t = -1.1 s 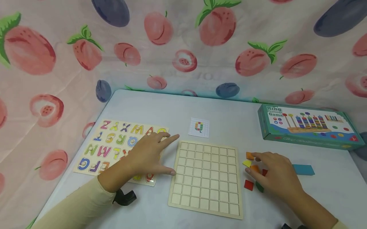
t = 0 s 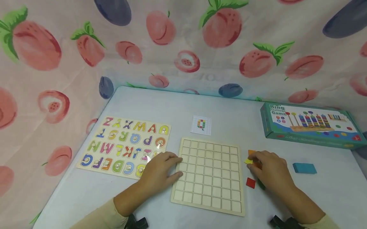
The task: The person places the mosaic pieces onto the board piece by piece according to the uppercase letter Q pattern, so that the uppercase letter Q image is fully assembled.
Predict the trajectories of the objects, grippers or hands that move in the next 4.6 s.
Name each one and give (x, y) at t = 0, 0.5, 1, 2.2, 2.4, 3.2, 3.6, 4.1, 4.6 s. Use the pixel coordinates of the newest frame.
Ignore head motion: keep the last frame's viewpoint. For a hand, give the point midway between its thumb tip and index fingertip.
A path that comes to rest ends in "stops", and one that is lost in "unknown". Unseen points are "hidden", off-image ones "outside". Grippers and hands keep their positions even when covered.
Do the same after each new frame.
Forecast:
yellow trapezoid mosaic piece: (249, 162) (245, 159) (226, 153) (201, 153) stops
right hand: (248, 163) (245, 159) (225, 154) (202, 154) (202, 154) (213, 154) (228, 159) (246, 163) (259, 170)

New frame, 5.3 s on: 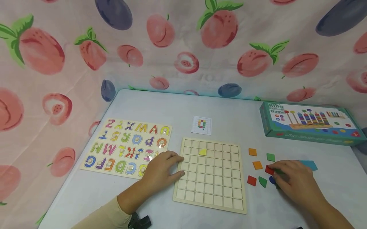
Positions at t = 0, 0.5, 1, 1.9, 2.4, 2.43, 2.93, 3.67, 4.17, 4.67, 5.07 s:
red square mosaic piece: (270, 170) (269, 169) (264, 165) (234, 158) (220, 155) (219, 155) (211, 153) stops
right hand: (270, 172) (269, 171) (265, 166) (234, 158) (222, 155) (221, 155) (213, 154) (211, 154) (213, 153) (224, 154) (237, 157)

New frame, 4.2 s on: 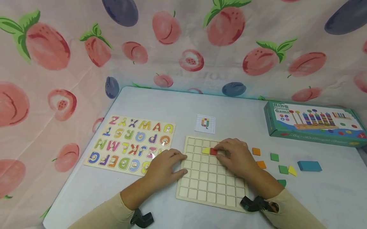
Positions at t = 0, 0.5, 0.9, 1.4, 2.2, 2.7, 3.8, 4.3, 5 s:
yellow trapezoid mosaic piece: (292, 170) (292, 170) (292, 170) (292, 170) (292, 170) (292, 171) (285, 166) (265, 159) (234, 155)
right hand: (216, 152) (228, 153) (241, 156) (258, 161) (287, 170) (291, 172) (282, 165) (263, 158) (233, 154)

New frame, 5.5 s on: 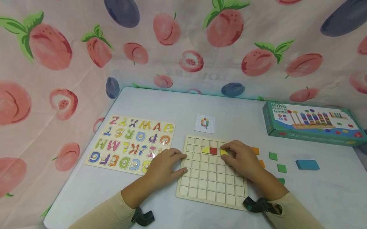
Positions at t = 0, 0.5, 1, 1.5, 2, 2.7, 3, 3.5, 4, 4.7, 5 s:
green square mosaic piece: (273, 156) (273, 156) (273, 156) (273, 156) (273, 156) (273, 156) (273, 156) (272, 156) (266, 153) (247, 154) (238, 155)
right hand: (222, 152) (220, 152) (220, 152) (232, 153) (251, 154) (271, 156) (272, 157) (271, 157) (265, 154) (246, 154) (238, 155)

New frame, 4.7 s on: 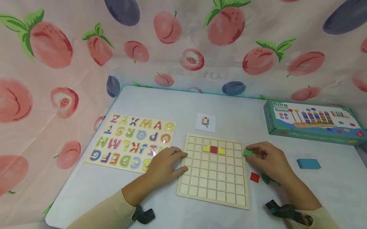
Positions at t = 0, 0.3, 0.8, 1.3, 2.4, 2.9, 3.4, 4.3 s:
green square mosaic piece: (248, 153) (239, 154) (225, 158) (222, 159) stops
right hand: (247, 152) (239, 154) (225, 158) (222, 160) (227, 160) (241, 159) (260, 156) (288, 166)

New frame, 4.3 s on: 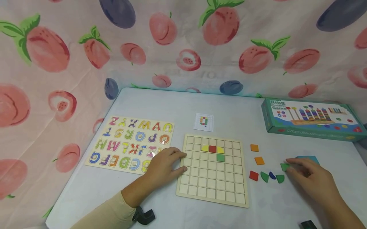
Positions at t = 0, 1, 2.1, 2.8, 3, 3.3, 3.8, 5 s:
green square mosaic piece: (285, 167) (284, 166) (249, 160) (225, 165) (221, 166) stops
right hand: (286, 164) (285, 167) (248, 160) (224, 166) (223, 168) (222, 169) (222, 167) (247, 149)

